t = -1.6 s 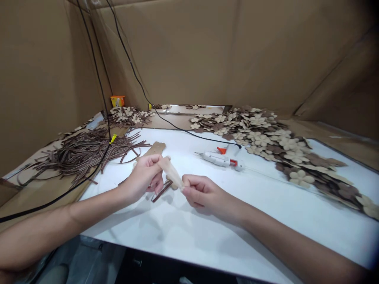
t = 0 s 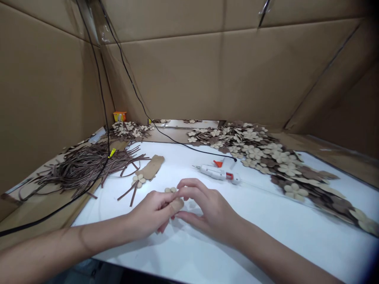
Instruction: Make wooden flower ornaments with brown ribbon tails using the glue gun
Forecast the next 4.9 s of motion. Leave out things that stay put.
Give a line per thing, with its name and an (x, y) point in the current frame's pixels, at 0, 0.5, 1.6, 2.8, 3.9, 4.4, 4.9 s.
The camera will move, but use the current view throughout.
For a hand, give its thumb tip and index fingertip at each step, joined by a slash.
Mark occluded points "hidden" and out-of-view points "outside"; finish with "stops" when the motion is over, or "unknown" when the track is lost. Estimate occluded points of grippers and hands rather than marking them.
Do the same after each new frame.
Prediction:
left hand: (183, 200)/(172, 218) (179, 199)/(172, 214) (180, 188)/(177, 232) (161, 188)/(154, 199) (167, 207)/(180, 197) (173, 195)/(174, 192) unknown
right hand: (179, 214)/(178, 196) (179, 194)/(186, 206) (178, 198)/(180, 207) (253, 159)/(246, 157) (194, 207)/(183, 197) (242, 163)/(228, 159) (237, 168)/(219, 163)

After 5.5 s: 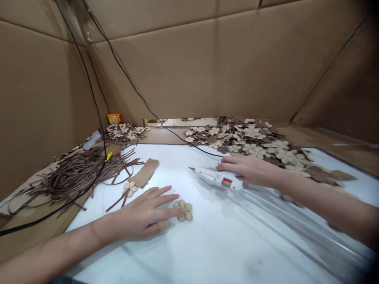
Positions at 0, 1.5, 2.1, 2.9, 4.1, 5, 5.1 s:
white glue gun with orange trigger: (218, 179) (241, 230) (241, 230) (241, 230) (242, 228) (229, 202) (233, 201)
left hand: (167, 223)/(185, 213) (169, 231)/(188, 220) (170, 230)/(188, 219) (170, 230)/(188, 219) (167, 230)/(188, 219) (167, 227)/(189, 220) (166, 227)/(189, 220)
right hand: (231, 173)/(218, 172) (236, 218)/(233, 219) (239, 216)/(235, 219) (237, 216)/(235, 220) (243, 222)/(236, 224) (230, 215)/(231, 214) (233, 214)/(234, 213)

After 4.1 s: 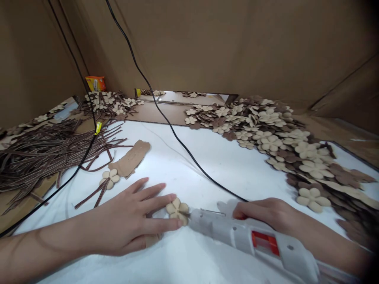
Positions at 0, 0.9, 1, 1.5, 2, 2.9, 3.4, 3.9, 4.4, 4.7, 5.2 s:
brown stitched ribbon strip: hidden hidden hidden hidden hidden hidden (143, 223) (182, 250) (183, 247) (182, 253) (180, 241)
white glue gun with orange trigger: (246, 235) (235, 204) (241, 205) (238, 185) (229, 183) (219, 188) (232, 222) stops
left hand: (153, 235)/(181, 224) (152, 233)/(182, 226) (152, 231)/(182, 227) (144, 215)/(163, 202) (91, 158)/(85, 162) (68, 132)/(61, 139) (120, 205)/(130, 208) (190, 257)/(174, 263) (181, 238)/(200, 259) (190, 248)/(205, 253) (205, 273)/(205, 254)
right hand: (249, 229)/(239, 230) (238, 225)/(234, 217) (244, 225)/(239, 217) (266, 196)/(247, 179) (254, 192)/(236, 179) (258, 195)/(228, 179) (194, 276)/(171, 220) (178, 260)/(178, 236) (186, 225)/(195, 233) (188, 217)/(196, 224) (186, 230)/(192, 237)

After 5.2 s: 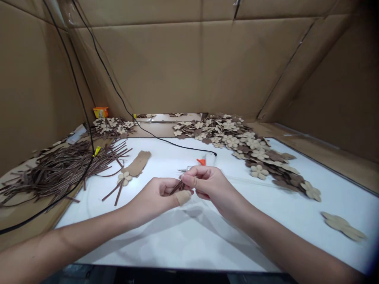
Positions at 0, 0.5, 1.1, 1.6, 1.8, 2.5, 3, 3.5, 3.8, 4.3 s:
beige five-petal flower: hidden hidden hidden hidden hidden (175, 191) (169, 201) stops
brown stitched ribbon strip: (179, 187) (176, 198) (179, 194) (177, 196) (174, 197) (164, 194) (157, 215) (149, 198) (155, 225) (153, 219)
left hand: (191, 191)/(193, 195) (184, 188)/(189, 197) (176, 181)/(184, 186) (180, 188)/(175, 195) (177, 186)/(176, 194) (174, 180)/(168, 186) (168, 197)/(162, 205) (157, 185)/(151, 190) (165, 204)/(159, 211) (161, 201)/(155, 209)
right hand: (180, 177)/(185, 185) (181, 177)/(182, 188) (181, 176)/(183, 187) (178, 182)/(177, 190) (177, 182)/(176, 191) (199, 202)/(179, 192) (197, 219)/(178, 197) (195, 227)/(175, 215) (182, 203)/(163, 193) (172, 221)/(165, 183)

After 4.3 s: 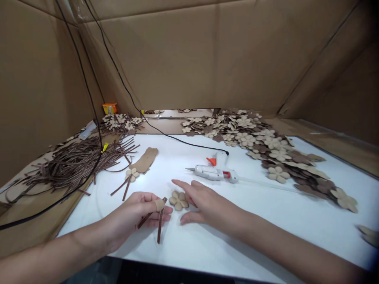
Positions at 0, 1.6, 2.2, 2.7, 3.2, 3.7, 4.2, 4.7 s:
beige five-petal flower: (179, 200) (179, 200) (183, 205) (185, 204) (183, 205) stops
brown stitched ribbon strip: (160, 219) (164, 214) (165, 220) (176, 220) (179, 227) (178, 231) stops
left hand: (169, 200)/(163, 208) (177, 197)/(169, 204) (183, 204)/(173, 211) (189, 205)/(182, 215) (187, 210)/(182, 224) (186, 214)/(181, 227) (184, 212)/(179, 227) (184, 211)/(181, 228)

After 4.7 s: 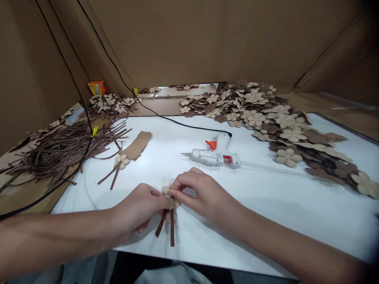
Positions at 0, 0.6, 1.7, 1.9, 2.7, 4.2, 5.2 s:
brown stitched ribbon strip: (170, 221) (171, 217) (171, 221) (170, 221) (172, 216) (166, 213) (170, 213)
left hand: (175, 200)/(169, 219) (175, 200)/(170, 216) (174, 200)/(165, 217) (175, 201)/(161, 215) (159, 204)/(176, 197) (156, 197)/(170, 195) (157, 197)/(174, 196)
right hand: (173, 191)/(175, 198) (177, 188)/(173, 183) (178, 196)/(170, 187) (175, 195)/(168, 184) (174, 193)/(166, 177) (190, 201)/(173, 201) (197, 208)/(178, 210)

